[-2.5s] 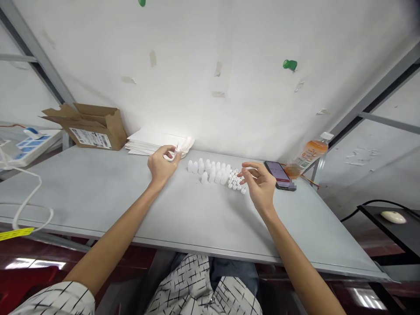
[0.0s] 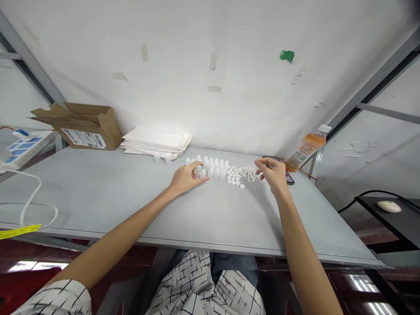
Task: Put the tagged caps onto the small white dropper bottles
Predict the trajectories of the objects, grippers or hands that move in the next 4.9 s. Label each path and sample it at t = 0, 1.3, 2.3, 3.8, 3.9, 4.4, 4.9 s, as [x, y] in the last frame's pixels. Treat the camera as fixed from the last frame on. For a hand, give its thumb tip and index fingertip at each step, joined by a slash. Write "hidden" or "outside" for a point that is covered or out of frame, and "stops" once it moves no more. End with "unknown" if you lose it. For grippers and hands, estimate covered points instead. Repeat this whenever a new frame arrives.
thin white plastic tag: hidden hidden [263, 168] [259, 166] [258, 159] [256, 158] [218, 162]
left hand: [208, 178]/[203, 168] [204, 170]/[193, 175] [205, 171]/[194, 177] [204, 170]/[195, 175] [204, 171]/[194, 176] [204, 170]/[192, 176] [206, 170]/[206, 172]
right hand: [256, 162]/[255, 164] [250, 171]/[249, 173] [267, 159]/[265, 162] [264, 160]/[262, 164] [265, 160]/[263, 163] [262, 157]/[263, 161] [221, 160]/[222, 165]

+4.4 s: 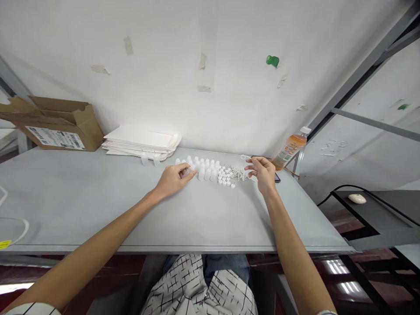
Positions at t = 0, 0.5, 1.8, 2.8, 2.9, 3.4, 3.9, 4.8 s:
small white dropper bottle: [189, 170] [191, 170] [193, 173] [192, 180] [192, 181] [191, 185] [189, 184] [191, 177]
thin white plastic tag: [245, 157] [209, 162] [205, 175] [201, 177] [201, 177] [201, 183] [200, 185] [202, 174]
left hand: [195, 171]/[183, 177] [197, 171]/[197, 173] [199, 173]/[202, 175] [199, 181]/[200, 178] [200, 183]/[201, 179] [200, 188]/[198, 186] [201, 184]/[195, 186] [200, 176]/[201, 175]
right hand: [252, 156]/[252, 161] [213, 161]/[214, 166] [208, 170]/[209, 175] [202, 176]/[201, 179] [202, 178]/[201, 180] [202, 184]/[200, 185] [200, 179]/[199, 184] [206, 169]/[202, 175]

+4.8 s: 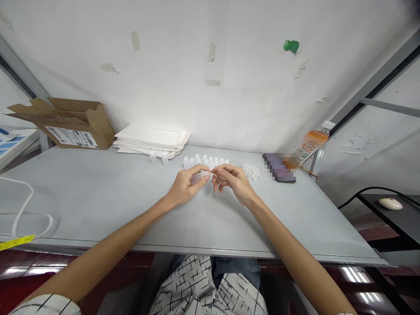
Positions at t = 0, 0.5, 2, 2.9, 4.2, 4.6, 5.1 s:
small white dropper bottle: [199, 177] [200, 180] [201, 180] [202, 184] [203, 186] [204, 193] [206, 196]
thin white plastic tag: [211, 174] [210, 178] [209, 176] [212, 182] [213, 184] [213, 191] [218, 206]
left hand: [209, 175]/[210, 175] [207, 179]/[207, 180] [210, 182]/[207, 174] [210, 176]/[207, 180] [214, 180]/[206, 184] [216, 188]/[208, 191] [216, 187]/[208, 198]
right hand: [216, 169]/[212, 174] [210, 177]/[211, 180] [208, 180]/[207, 178] [212, 183]/[213, 191] [213, 186]/[215, 192] [213, 196]/[216, 199] [214, 203]/[213, 204]

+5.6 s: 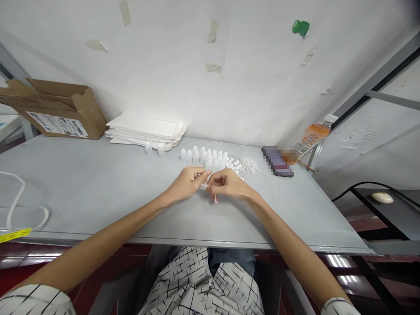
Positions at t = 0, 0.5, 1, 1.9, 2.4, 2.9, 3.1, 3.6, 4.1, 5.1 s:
small white dropper bottle: [202, 186] [201, 179] [205, 170] [201, 170] [202, 172] [204, 174] [204, 175] [200, 171] [198, 168] [197, 167]
thin white plastic tag: [213, 193] [208, 178] [216, 170] [211, 170] [212, 172] [212, 174] [211, 176] [213, 172] [208, 168] [215, 174]
left hand: [211, 172]/[201, 184] [208, 162]/[203, 176] [212, 175]/[212, 168] [211, 170]/[212, 173] [210, 173]/[211, 176] [207, 176]/[211, 174] [206, 177]/[210, 178] [210, 173]/[208, 171] [202, 161]/[208, 165] [212, 169]/[205, 172]
right hand: [209, 192]/[210, 194] [206, 181]/[209, 186] [217, 169]/[221, 178] [211, 172]/[214, 179] [212, 174]/[214, 179] [213, 174]/[215, 177] [212, 176]/[214, 177] [225, 150]/[215, 172] [240, 143]/[233, 161] [239, 179]/[243, 181]

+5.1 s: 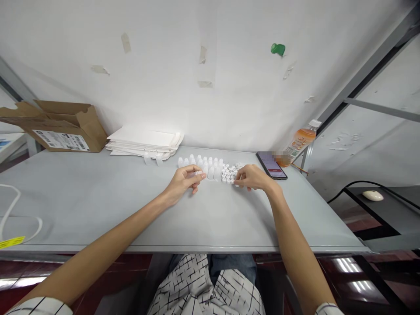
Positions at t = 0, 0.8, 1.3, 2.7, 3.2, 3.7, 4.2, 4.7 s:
small white dropper bottle: [194, 175] [201, 181] [198, 183] stops
thin white plastic tag: [210, 180] [202, 193] [196, 197] hidden [192, 197] stops
small white bottle cap: [236, 184] [214, 176] [207, 181] stops
left hand: [207, 176]/[201, 179] [212, 184]/[212, 182] [207, 185]/[212, 182] [206, 185]/[198, 181] stops
right hand: [235, 184]/[239, 186] [214, 179]/[212, 178] [205, 183]/[205, 182] [204, 181]/[203, 185] [206, 175]/[212, 190] [205, 179]/[208, 184] [204, 180]/[209, 187] [204, 181]/[207, 188]

